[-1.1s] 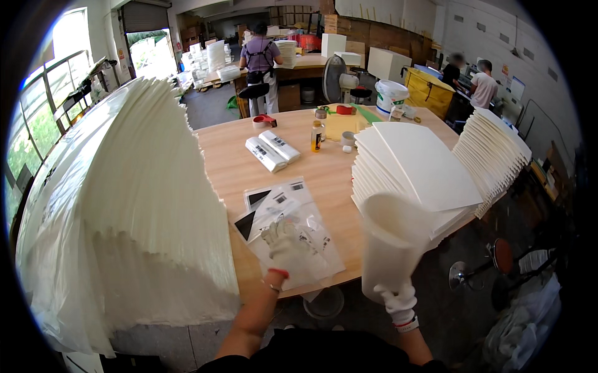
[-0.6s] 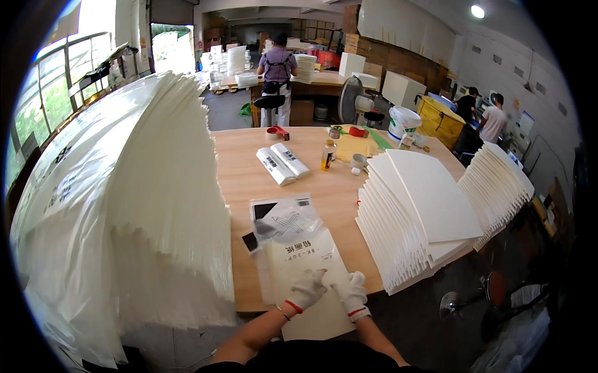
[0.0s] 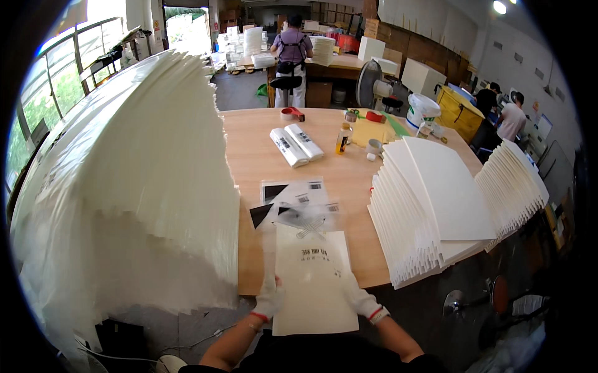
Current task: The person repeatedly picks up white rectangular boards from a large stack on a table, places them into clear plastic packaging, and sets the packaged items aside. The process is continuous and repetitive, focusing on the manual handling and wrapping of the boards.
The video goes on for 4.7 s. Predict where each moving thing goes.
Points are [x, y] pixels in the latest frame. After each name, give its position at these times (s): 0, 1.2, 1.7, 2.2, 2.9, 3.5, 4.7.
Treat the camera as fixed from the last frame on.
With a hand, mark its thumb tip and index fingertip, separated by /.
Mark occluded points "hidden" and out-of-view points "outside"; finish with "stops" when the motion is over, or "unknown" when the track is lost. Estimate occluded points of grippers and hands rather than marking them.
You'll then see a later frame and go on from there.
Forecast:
white rectangular board: [313, 283] [288, 203] [66, 184] [84, 119] stops
clear printed plastic bag: [306, 259] [282, 203] [61, 192] [80, 124] stops
white rectangular board: [448, 188] [448, 188] [448, 188] [448, 188] [448, 188] [448, 188] [406, 267]
clear printed plastic bag: [294, 198] [294, 198] [294, 198] [306, 241] [305, 230] [307, 226] [315, 253]
left hand: [280, 285]/[278, 280] [292, 372]/[285, 345] unknown
right hand: [348, 298]/[347, 291] [327, 258]/[316, 243] [63, 151]/[79, 153] [364, 256]/[339, 251] [320, 262]/[320, 265] [302, 257]/[304, 252] [456, 291]/[449, 285]

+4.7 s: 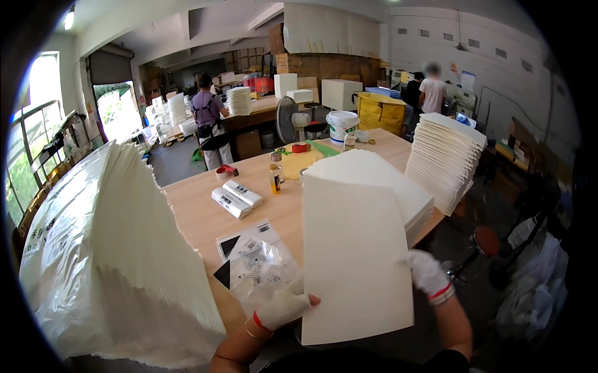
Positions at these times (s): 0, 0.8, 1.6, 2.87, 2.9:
white rectangular board: [356, 261] [319, 306] [291, 310] [136, 231] [127, 229]
clear printed plastic bag: [262, 275] [258, 282] [277, 288] [141, 242] [129, 236]
left hand: [320, 298]/[326, 278] [304, 292]/[300, 278] [266, 325]/[260, 318] unknown
right hand: [406, 257]/[397, 256] [325, 308]/[323, 297] [327, 306]/[322, 294] [235, 224]/[216, 212] [222, 217]/[203, 204]

